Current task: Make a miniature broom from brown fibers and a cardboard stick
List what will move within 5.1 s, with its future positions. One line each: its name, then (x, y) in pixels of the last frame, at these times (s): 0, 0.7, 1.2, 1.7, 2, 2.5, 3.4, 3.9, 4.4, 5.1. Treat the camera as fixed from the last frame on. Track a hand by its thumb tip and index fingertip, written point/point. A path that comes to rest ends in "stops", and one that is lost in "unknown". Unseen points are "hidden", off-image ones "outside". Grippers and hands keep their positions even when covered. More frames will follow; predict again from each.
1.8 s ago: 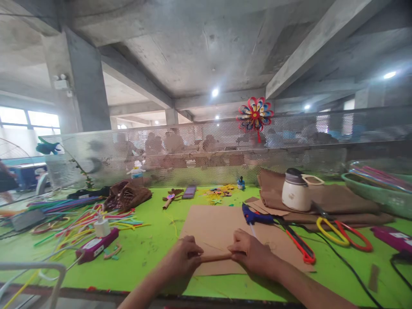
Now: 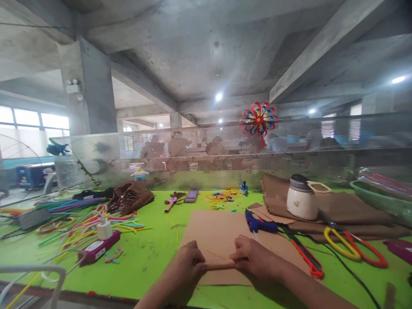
miniature broom with cardboard handle: (230, 265) (230, 265) (230, 266) (230, 265) (232, 265) (233, 264) (233, 266) (233, 266) (230, 235) (218, 222)
left hand: (204, 266)/(202, 274) (206, 267)/(204, 268) (208, 267)/(203, 270) (207, 267)/(203, 272) (205, 269)/(202, 276) (206, 268)/(202, 275) (208, 267)/(206, 274) (208, 267)/(205, 272) (214, 241)/(212, 246) (217, 223)/(220, 229)
right hand: (237, 264)/(244, 272) (238, 263)/(244, 272) (236, 263)/(241, 273) (236, 262)/(240, 271) (237, 264)/(235, 266) (238, 266)/(240, 270) (239, 266)/(241, 271) (244, 265)/(241, 268) (235, 235)/(235, 239) (241, 201)/(236, 202)

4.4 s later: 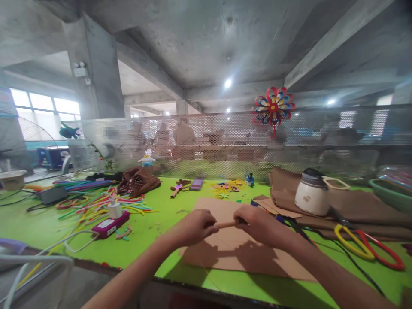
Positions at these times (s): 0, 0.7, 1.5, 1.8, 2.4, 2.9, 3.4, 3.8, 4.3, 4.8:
miniature broom with cardboard handle: (234, 223) (222, 210) (225, 196) (222, 198) (223, 201) (223, 201) (222, 201) (224, 202) (222, 206) (219, 206)
left hand: (218, 228)/(216, 233) (222, 211)/(225, 217) (227, 197)/(228, 200) (225, 198)/(226, 200) (224, 200)/(226, 202) (226, 202)/(225, 206) (231, 211)/(231, 208) (227, 208)/(229, 203) (225, 210)/(227, 207) (222, 210)/(224, 207)
right hand: (240, 224)/(239, 228) (249, 191)/(243, 192) (225, 224)/(227, 227) (229, 226)/(230, 233) (229, 228)/(231, 237) (230, 229)/(229, 234) (231, 223)/(230, 229) (241, 210)/(243, 220) (271, 219)/(263, 213) (265, 214)/(259, 209)

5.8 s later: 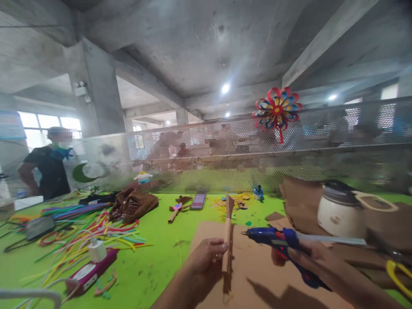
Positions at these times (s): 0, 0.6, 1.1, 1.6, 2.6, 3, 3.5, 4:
blue hot glue gun: (278, 239) (268, 247) (270, 248) (271, 249) (265, 256) (264, 255) (264, 252) (263, 260)
right hand: (284, 250)/(278, 264) (275, 255)/(273, 273) (277, 255)/(272, 270) (277, 259)/(274, 275) (271, 267)/(270, 284) (270, 264)/(269, 282) (270, 262)/(273, 283) (270, 270)/(277, 294)

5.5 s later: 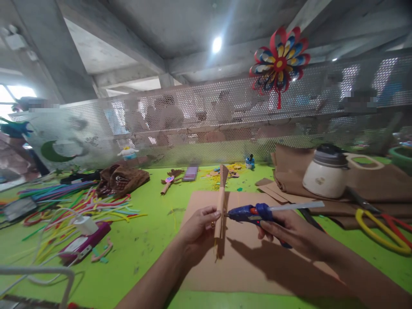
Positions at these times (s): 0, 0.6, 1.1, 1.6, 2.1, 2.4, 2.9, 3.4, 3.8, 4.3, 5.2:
miniature broom with cardboard handle: (221, 203) (221, 202) (221, 201) (220, 201) (219, 200) (218, 199) (218, 202) (212, 200) (207, 197) (209, 193) (206, 189)
blue hot glue gun: (255, 215) (254, 220) (254, 223) (253, 219) (252, 228) (252, 228) (251, 224) (256, 211) (260, 204) (261, 208) (266, 212)
left hand: (223, 216)/(225, 213) (223, 216)/(226, 212) (223, 215)/(225, 211) (225, 214)/(225, 211) (223, 213)/(224, 210) (222, 213)/(222, 210) (220, 213)/(223, 211) (214, 210)/(216, 209) (215, 206)/(211, 204) (213, 205)/(213, 203) (211, 207)/(214, 199)
right hand: (260, 223)/(262, 238) (260, 227)/(263, 244) (260, 233)/(265, 250) (260, 228)/(262, 246) (258, 237)/(263, 253) (259, 238)/(263, 255) (257, 232)/(260, 249) unknown

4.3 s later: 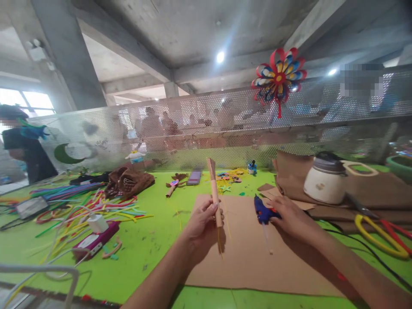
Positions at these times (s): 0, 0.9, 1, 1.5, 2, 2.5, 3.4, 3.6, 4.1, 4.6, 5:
miniature broom with cardboard handle: (215, 194) (213, 190) (211, 189) (211, 190) (213, 190) (215, 190) (257, 258) (273, 260) (284, 271) (281, 267) (275, 267)
left hand: (219, 205)/(219, 203) (218, 206)/(220, 200) (217, 207)/(219, 199) (219, 206)/(220, 199) (219, 207)/(219, 200) (222, 209)/(223, 202) (239, 268)/(242, 267) (245, 272)/(249, 276) (254, 268)/(260, 267) (247, 264)/(251, 264) (236, 264)/(240, 262)
right hand: (272, 215)/(265, 207) (222, 225)/(224, 228) (223, 225)/(225, 229) (227, 223)/(227, 232) (226, 226)/(225, 233) (225, 226)/(222, 227) (261, 262)/(258, 261) (269, 265)/(264, 267) (273, 272)/(268, 273) (270, 266)/(268, 271) (269, 268)/(269, 274)

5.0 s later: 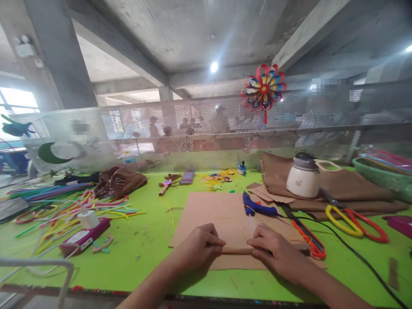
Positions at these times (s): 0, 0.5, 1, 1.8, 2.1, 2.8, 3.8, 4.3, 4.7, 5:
left hand: (224, 249)/(227, 248) (224, 250)/(228, 247) (223, 249)/(226, 245) (223, 256)/(225, 250) (223, 255)/(226, 249) (224, 254)/(224, 248) (218, 255)/(221, 237) (215, 235)/(209, 234) (227, 250)/(230, 253) (227, 254)/(230, 248)

